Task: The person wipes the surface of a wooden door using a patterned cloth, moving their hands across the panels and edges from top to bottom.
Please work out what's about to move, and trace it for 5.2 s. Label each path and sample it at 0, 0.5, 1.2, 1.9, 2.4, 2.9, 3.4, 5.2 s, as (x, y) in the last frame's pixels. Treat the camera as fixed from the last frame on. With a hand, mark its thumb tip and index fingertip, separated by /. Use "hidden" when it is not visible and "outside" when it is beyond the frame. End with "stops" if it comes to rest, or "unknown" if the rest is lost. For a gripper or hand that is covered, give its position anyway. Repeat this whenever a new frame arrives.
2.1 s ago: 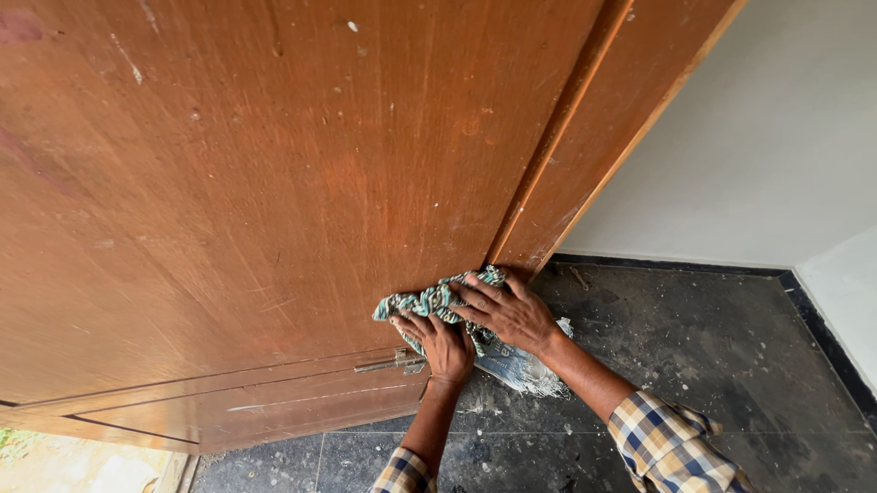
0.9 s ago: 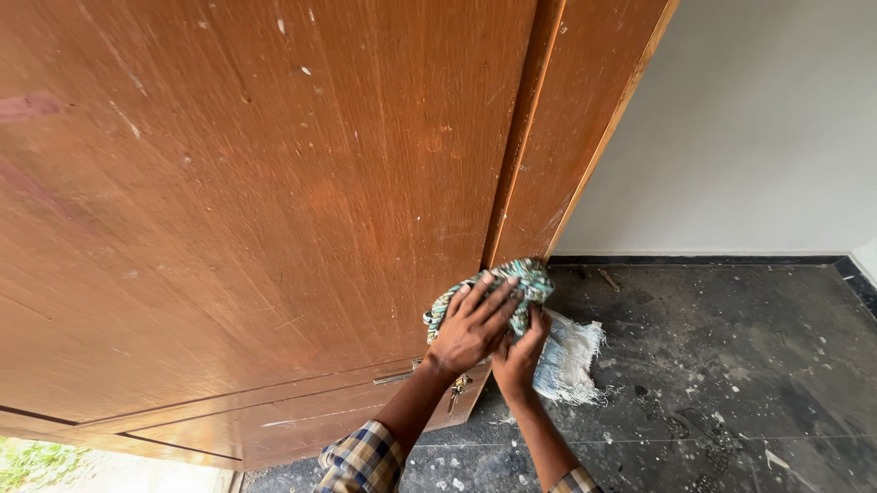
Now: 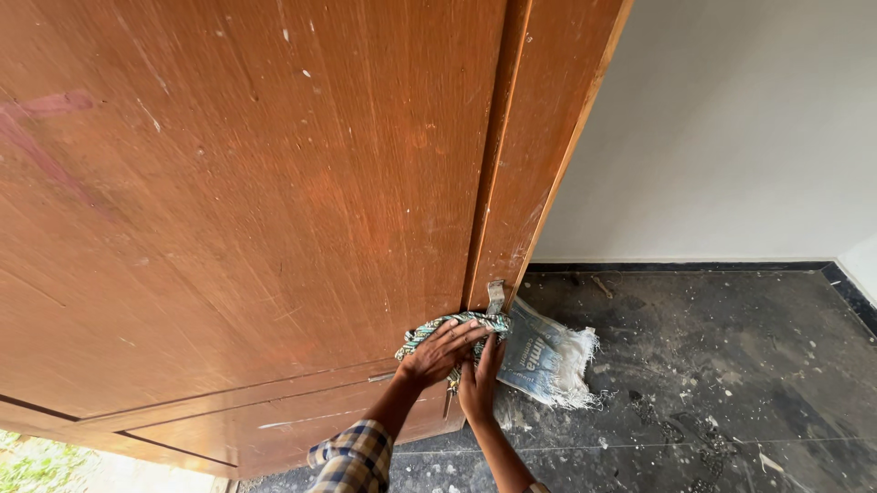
teal patterned cloth: (454, 342) (436, 343) (422, 280) (469, 190) (493, 115) outside outside hidden
left hand: (467, 356)/(482, 338) (432, 348)/(452, 334) (416, 288)/(420, 252) (460, 191)/(479, 134) (457, 127)/(471, 60) outside outside unknown
right hand: (469, 359)/(493, 335) (449, 358)/(477, 337) (427, 289)/(460, 249) (457, 229)/(501, 189) (484, 117)/(529, 66) outside outside unknown

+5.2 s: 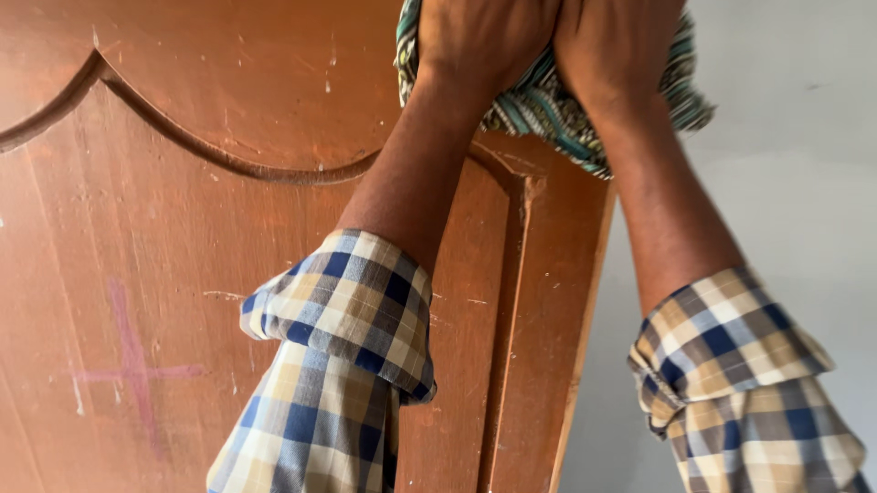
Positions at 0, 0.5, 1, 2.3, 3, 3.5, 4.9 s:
teal patterned cloth: hidden hidden (543, 213) outside outside outside outside

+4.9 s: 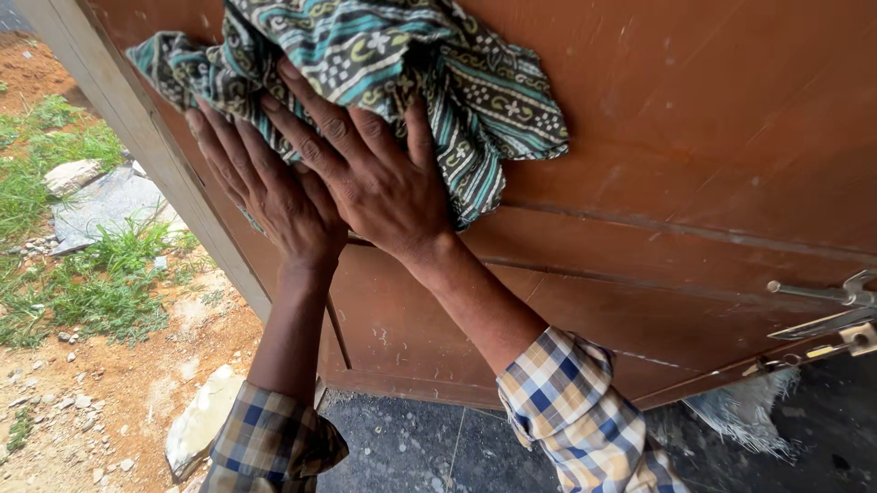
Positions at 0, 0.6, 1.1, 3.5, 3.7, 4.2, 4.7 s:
teal patterned cloth: (370, 99) (505, 92) (682, 121) outside (349, 32) (361, 177) (367, 243)
left hand: (297, 154)/(233, 114) (456, 103)/(447, 58) (649, 137)/(660, 90) outside (281, 71)/(242, 48) (328, 215)/(295, 197) (339, 270)/(310, 253)
right hand: (304, 152)/(274, 105) (481, 125)/(488, 77) (661, 143)/(695, 107) unknown

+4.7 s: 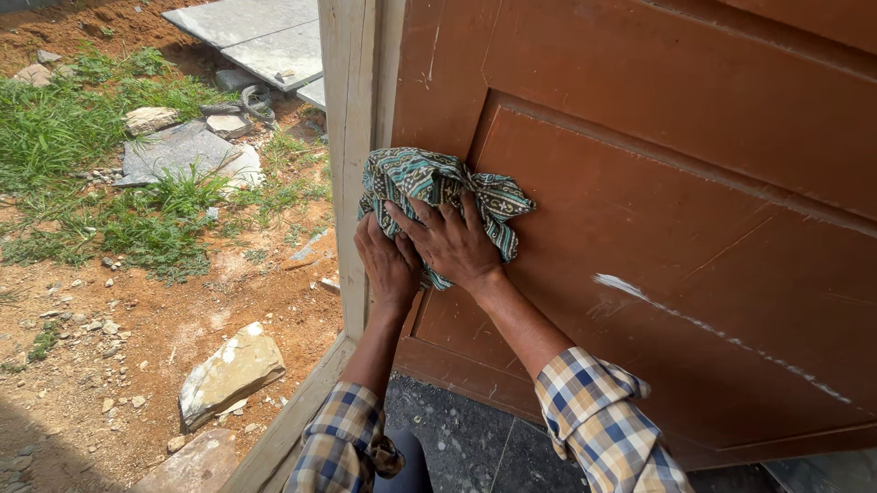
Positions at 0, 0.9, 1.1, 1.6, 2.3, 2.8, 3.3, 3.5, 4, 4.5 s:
teal patterned cloth: (436, 208) (431, 285) (433, 291) (458, 252) (631, 219) (776, 268) (847, 312) (865, 328) (860, 346) outside
left hand: (401, 229)/(378, 207) (402, 303)/(380, 282) (406, 310)/(382, 288) (444, 271)/(401, 246) (605, 224)/(600, 174) (747, 273)/(771, 236) (825, 310)/outside (842, 320)/outside (860, 350)/outside outside
right hand: (405, 234)/(390, 204) (408, 307)/(393, 283) (420, 308)/(397, 290) (464, 272)/(437, 252) (611, 245)/(634, 207) (744, 289)/(796, 259) (822, 326)/outside (841, 339)/outside (838, 362)/outside outside

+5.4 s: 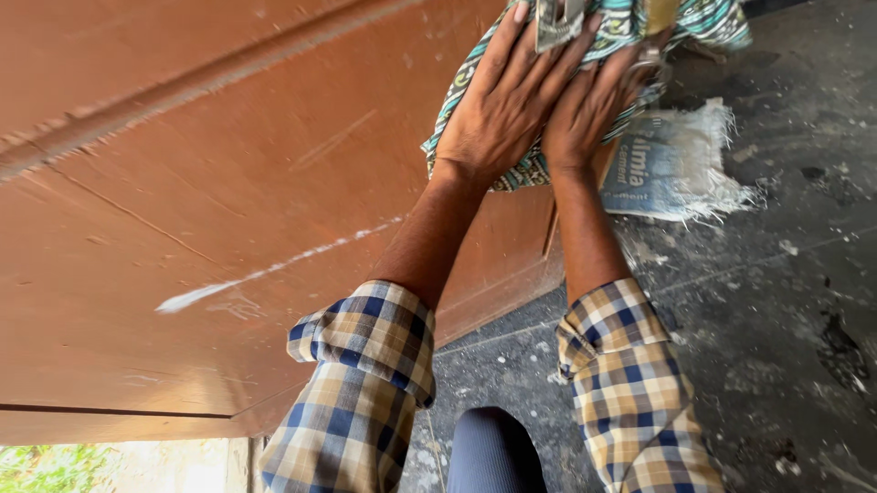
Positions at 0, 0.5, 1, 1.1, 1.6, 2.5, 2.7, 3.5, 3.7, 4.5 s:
teal patterned cloth: (575, 62) (566, 145) (522, 214) (516, 213) (552, 124) (569, 191) (576, 205) (631, 236) (616, 245) (585, 254)
left hand: (559, 96)/(589, 35) (550, 173)/(585, 125) (516, 235)/(544, 198) (505, 236)/(535, 199) (509, 156)/(536, 104) (555, 234)/(592, 186) (574, 241)/(607, 201) (604, 267)/(649, 238) (582, 273)/(625, 249) (557, 257)/(596, 232)
right hand: (593, 66)/(635, 34) (575, 151)/(622, 126) (533, 217)/(573, 199) (527, 217)/(566, 197) (551, 127)/(602, 79) (567, 201)/(617, 190) (567, 209)/(618, 210) (608, 239)/(657, 231) (597, 252)/(632, 246) unknown

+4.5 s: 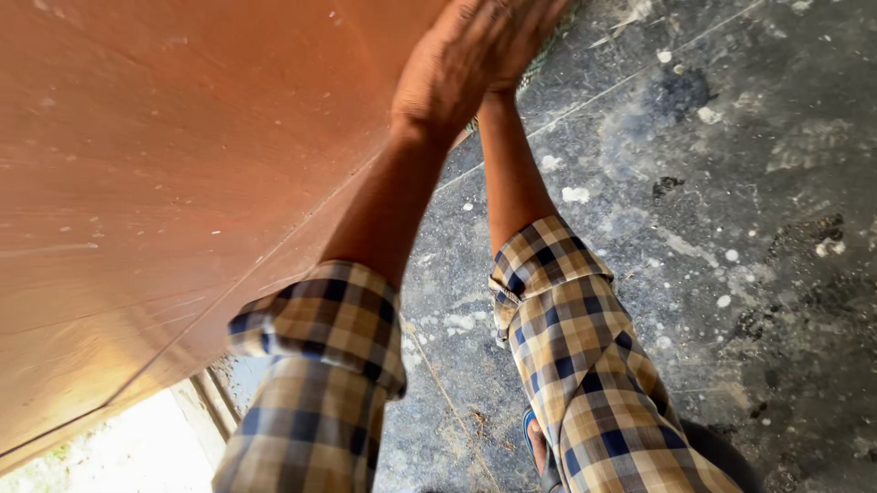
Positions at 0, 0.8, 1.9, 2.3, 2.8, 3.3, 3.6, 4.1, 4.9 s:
teal patterned cloth: (514, 41) (526, 105) (395, 252) (370, 279) (263, 346) (176, 417) (196, 391) (160, 384) (278, 301)
left hand: (478, 59)/outside (500, 169)/(509, 124) (352, 280)/(373, 264) (338, 302)/(351, 290) (226, 367)/(244, 343) (152, 420)/(167, 390) (182, 385)/(196, 359) (204, 351)/(218, 331) (326, 282)/(337, 275)

